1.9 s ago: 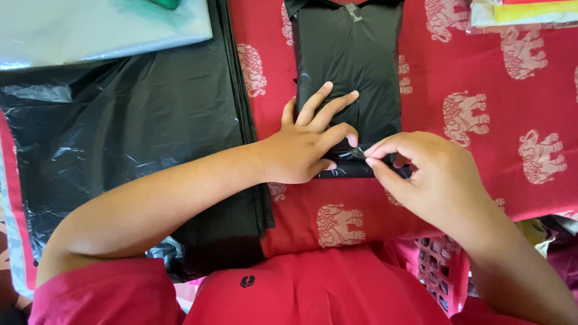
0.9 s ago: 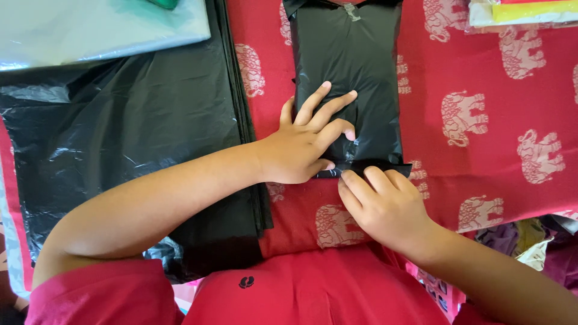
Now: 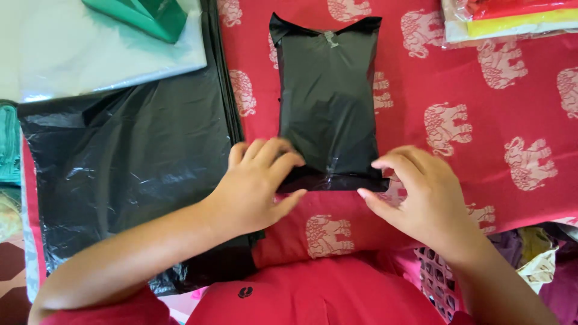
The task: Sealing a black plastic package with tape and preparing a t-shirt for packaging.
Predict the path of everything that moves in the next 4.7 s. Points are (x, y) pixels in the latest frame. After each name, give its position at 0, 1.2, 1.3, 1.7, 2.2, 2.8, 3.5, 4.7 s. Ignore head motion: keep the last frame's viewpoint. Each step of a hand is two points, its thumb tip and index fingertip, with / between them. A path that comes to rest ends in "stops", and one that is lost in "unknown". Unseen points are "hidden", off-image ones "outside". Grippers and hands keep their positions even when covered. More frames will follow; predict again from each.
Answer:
left hand: (297, 193)/(301, 163) (319, 99)/(317, 53) stops
right hand: (366, 191)/(379, 166) (330, 87)/(335, 38) (329, 90)/(332, 49) (328, 89)/(329, 49) (329, 91)/(328, 48) (328, 90)/(326, 49) (329, 87)/(325, 50) (331, 88)/(345, 28)

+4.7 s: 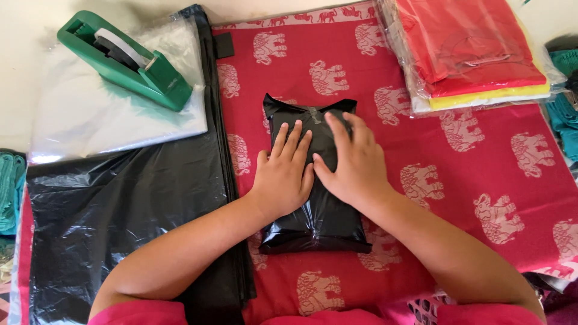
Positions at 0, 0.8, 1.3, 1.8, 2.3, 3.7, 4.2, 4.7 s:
black wrapped package: (314, 177) (329, 156) (305, 148) (271, 159) (297, 144) (295, 141) (300, 140) (283, 144)
left hand: (310, 166)/(308, 131) (299, 149)/(300, 119) (296, 138)/(280, 111) (262, 144)/(238, 89) (277, 138)/(261, 97) (256, 108)/(248, 89) (257, 118)/(249, 91) (247, 186)/(224, 147)
right hand: (319, 158)/(329, 114) (364, 148)/(376, 88) (328, 181)/(330, 118) (314, 175)/(303, 154) (325, 149)/(329, 129) (324, 149)/(319, 126) (327, 148)/(321, 126) (322, 160)/(316, 137)

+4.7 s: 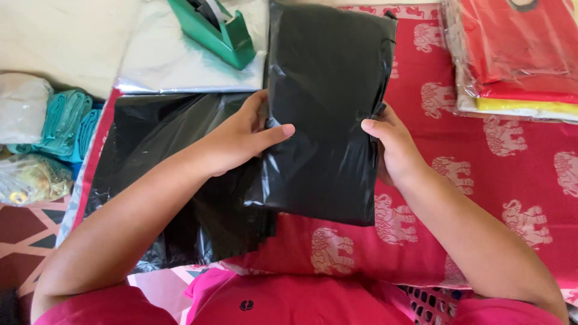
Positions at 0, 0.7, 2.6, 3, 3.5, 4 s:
black wrapped package: (325, 113) (118, 171) (171, 296) stops
black plastic carrier bag: (185, 185) (185, 185) (185, 185) (185, 185) (185, 185) (159, 181)
left hand: (291, 127)/(274, 95) (79, 220)/(51, 196) outside outside (195, 259)/(172, 226) (154, 245)/(157, 231)
right hand: (362, 126)/(360, 105) (261, 117)/(250, 94) (275, 133)/(272, 131) (284, 180)/(267, 160) (254, 260)/(240, 219) (264, 263)/(262, 242)

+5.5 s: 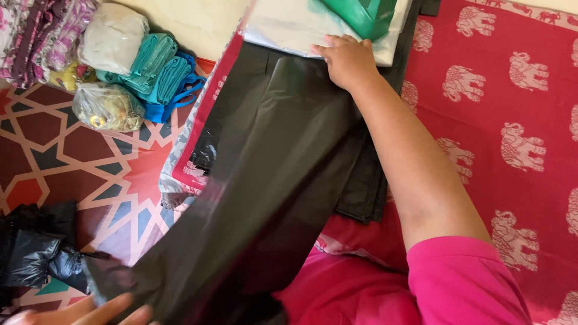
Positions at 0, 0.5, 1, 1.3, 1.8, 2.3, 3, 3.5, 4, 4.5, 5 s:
black plastic carrier bag: (253, 199) (300, 211) (352, 226) (391, 236) (480, 153) (516, 160) (514, 106) (550, 128) (452, 162) (545, 80) (414, 179)
right hand: (329, 57)/(316, 47) (289, 117)/(303, 83) (286, 288)/(306, 231) (408, 220)/(396, 201) (519, 195)/(543, 181) (562, 266)/outside outside (564, 210)/outside (468, 221)/(522, 182) outside (410, 278)/(440, 231)

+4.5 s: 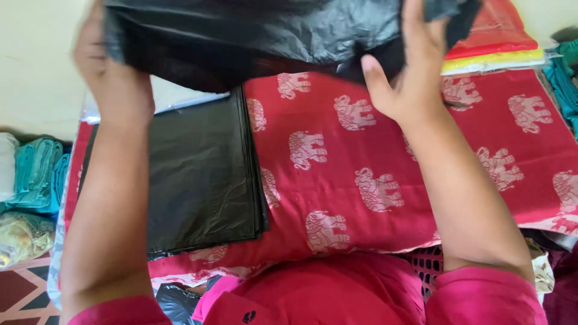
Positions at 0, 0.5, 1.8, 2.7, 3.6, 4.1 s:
black plastic carrier bag: (280, 36) (286, 155) (287, 140) (285, 127) (293, 122) (293, 122)
red t-shirt in clear plastic: (492, 32) (492, 32) (492, 32) (492, 32) (492, 32) outside
left hand: (132, 26)/(138, 3) (162, 161)/(163, 137) (248, 144)/(237, 112) (267, 123)/(258, 96) stops
right hand: (368, 61)/outside (334, 232)/(333, 181) (328, 142)/(324, 112) (311, 80)/(311, 51) (435, 31)/(427, 6) (461, 69)/(461, 35)

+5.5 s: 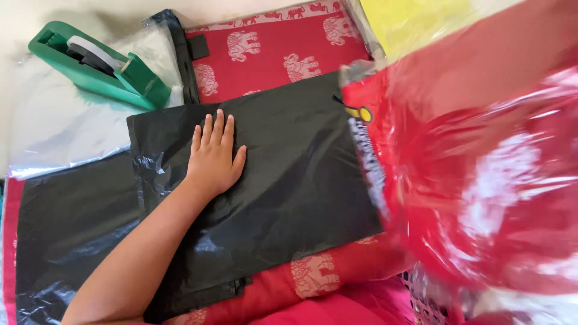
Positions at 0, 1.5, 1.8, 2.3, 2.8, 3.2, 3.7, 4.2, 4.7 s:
red t-shirt in clear plastic: (474, 167) (383, 182) (376, 179) (371, 179) (349, 191) (338, 196) (355, 187) (368, 181) (381, 178)
left hand: (244, 148)/(229, 118) (263, 170)/(267, 161) (291, 177)/(286, 162) (308, 175)/(296, 171) (305, 178)/(300, 181) (313, 181)/(307, 183) (359, 161)/(356, 167) (386, 149)/(382, 151) (420, 164)/(424, 162)
right hand: (487, 127)/(484, 109) (398, 149)/(397, 122) (346, 164)/(343, 122) (352, 173)/(349, 140) (325, 187)/(321, 159) (327, 187)/(317, 163) (390, 233)/(390, 179) (379, 278)/(382, 234) (426, 231)/(451, 204)

